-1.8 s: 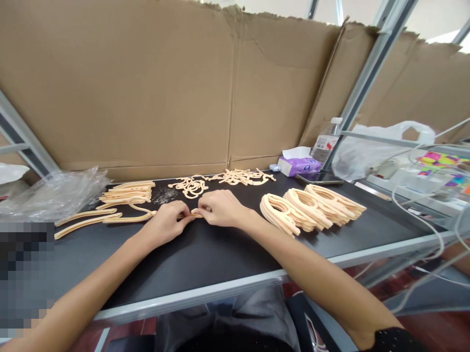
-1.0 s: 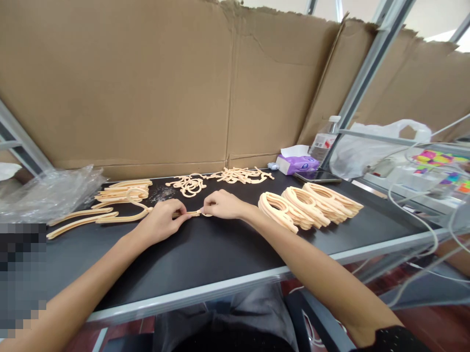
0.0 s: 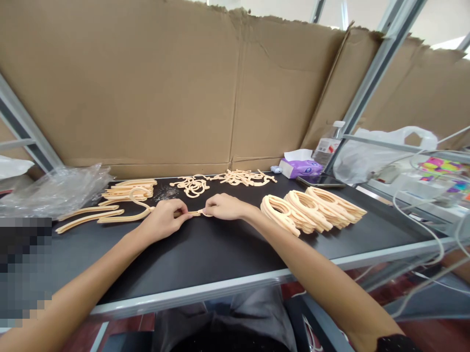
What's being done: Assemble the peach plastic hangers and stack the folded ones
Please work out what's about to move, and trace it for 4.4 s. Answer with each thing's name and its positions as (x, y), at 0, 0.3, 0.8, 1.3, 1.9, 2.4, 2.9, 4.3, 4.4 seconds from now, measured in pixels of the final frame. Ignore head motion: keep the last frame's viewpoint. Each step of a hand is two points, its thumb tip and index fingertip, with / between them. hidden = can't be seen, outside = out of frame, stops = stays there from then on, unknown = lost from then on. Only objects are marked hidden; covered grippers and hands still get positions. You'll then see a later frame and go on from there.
left hand: (192, 215)/(187, 217) (191, 214)/(186, 218) (190, 214)/(186, 218) (189, 214)/(185, 218) (189, 213)/(182, 218) (188, 214)/(182, 218) (189, 213)/(181, 218) (190, 212)/(190, 208) (189, 212)/(191, 209)
right hand: (204, 212)/(207, 217) (203, 212)/(206, 218) (204, 212)/(205, 217) (202, 211)/(204, 216) (202, 211)/(202, 213) (204, 213)/(201, 214) (204, 214)/(201, 215) (202, 201)/(203, 204) (203, 201)/(204, 205)

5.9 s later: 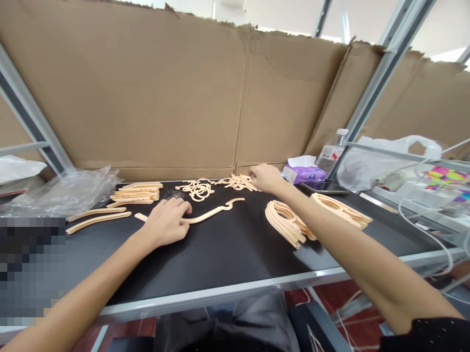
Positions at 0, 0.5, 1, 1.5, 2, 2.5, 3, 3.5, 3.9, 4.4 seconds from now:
peach hanger body with hook: (178, 217) (184, 213) (185, 214) (193, 214) (204, 214) (217, 216) (217, 215) (220, 213) (215, 207) (219, 201)
small peach notched hanger end piece: (232, 203) (234, 201) (237, 199) (239, 196) (243, 193) (251, 192) (255, 193) (263, 188) (257, 173) (276, 188)
small peach notched hanger end piece: (252, 176) (200, 177) (208, 183) (191, 193) (181, 192) (183, 196) (173, 189) (175, 193) (178, 195) (180, 197)
left hand: (181, 220)/(188, 216) (193, 214)/(192, 209) (195, 215)/(197, 212) (190, 201)/(187, 203) (181, 198)/(179, 198) (184, 201)/(182, 201) (175, 194)/(172, 195) (181, 198)/(178, 198) (182, 199)/(180, 201) (182, 197)/(179, 205)
right hand: (255, 177)/(250, 179) (204, 177)/(197, 178) (211, 184)/(205, 184) (198, 194)/(197, 191) (180, 227)/(182, 229) (188, 221)/(191, 223) (189, 219)/(181, 212) (193, 202)/(187, 196) (189, 196)/(189, 206) (193, 202)/(195, 210)

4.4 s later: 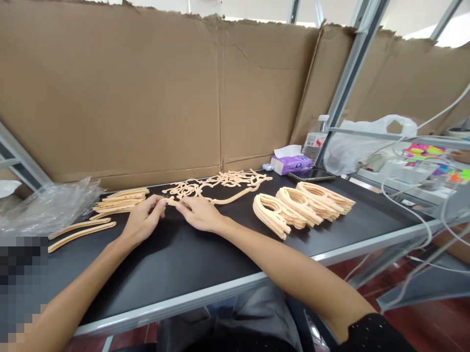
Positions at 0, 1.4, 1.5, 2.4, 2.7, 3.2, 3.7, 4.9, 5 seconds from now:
small peach notched hanger end piece: (164, 201) (172, 216) (172, 217) (170, 217) stops
left hand: (166, 202)/(165, 210) (171, 212)/(170, 217) (171, 214)/(170, 219) (171, 214)/(169, 218) (172, 214)/(169, 221) (172, 214)/(169, 219) (172, 215)/(168, 222) (172, 219)/(167, 225) (172, 220)/(167, 225)
right hand: (178, 205)/(182, 214) (184, 212)/(188, 210) (183, 213)/(188, 210) (180, 216)/(184, 215) stops

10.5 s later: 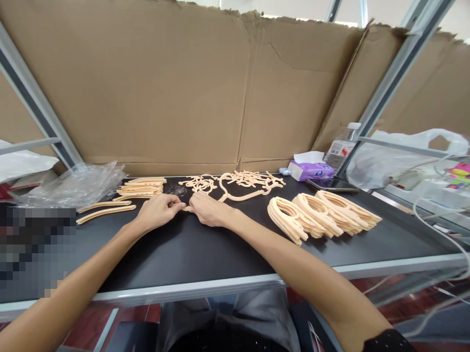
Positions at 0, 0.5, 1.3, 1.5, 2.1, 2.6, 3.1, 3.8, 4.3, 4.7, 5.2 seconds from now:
small peach notched hanger end piece: (272, 187) (274, 191) (274, 192) (274, 193) (278, 198) (279, 195) (275, 195) (267, 180) (269, 182) stops
small peach notched hanger end piece: (184, 208) (184, 207) (181, 207) (181, 208) (173, 204) (179, 205) (180, 201) (183, 207) stops

